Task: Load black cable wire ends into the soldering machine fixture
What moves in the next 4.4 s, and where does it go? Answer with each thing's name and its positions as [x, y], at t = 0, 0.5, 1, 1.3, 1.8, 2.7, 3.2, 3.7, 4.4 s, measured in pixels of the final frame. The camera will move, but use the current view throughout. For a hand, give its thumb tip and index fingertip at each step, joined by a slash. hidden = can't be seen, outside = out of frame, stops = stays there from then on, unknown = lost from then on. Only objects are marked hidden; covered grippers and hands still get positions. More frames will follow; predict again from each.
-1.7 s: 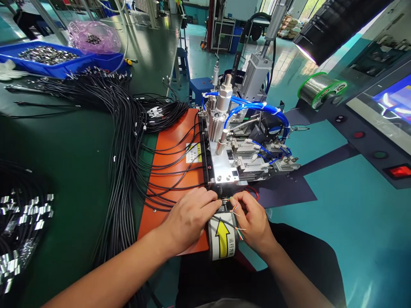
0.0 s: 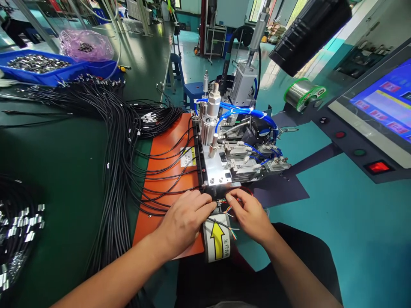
black cable with stripped wire ends: [216, 222] [213, 223] [209, 238] [207, 257] [217, 225] [213, 223] [213, 223] [212, 222] [210, 221]
left hand: [204, 211]/[216, 207] [203, 211]/[211, 210] [191, 227]/[206, 213] [189, 234]/[209, 208] [218, 221]/[225, 220] [214, 218]/[219, 220] [213, 217]/[219, 219] [214, 217]/[217, 222] [210, 215]/[214, 224]
right hand: [228, 196]/[226, 204] [225, 196]/[226, 206] [230, 200]/[228, 204] [226, 248]/[214, 235] [231, 218]/[230, 204] [234, 221]/[233, 208] [235, 223]/[230, 212] [230, 218]/[226, 218] [224, 219]/[216, 209]

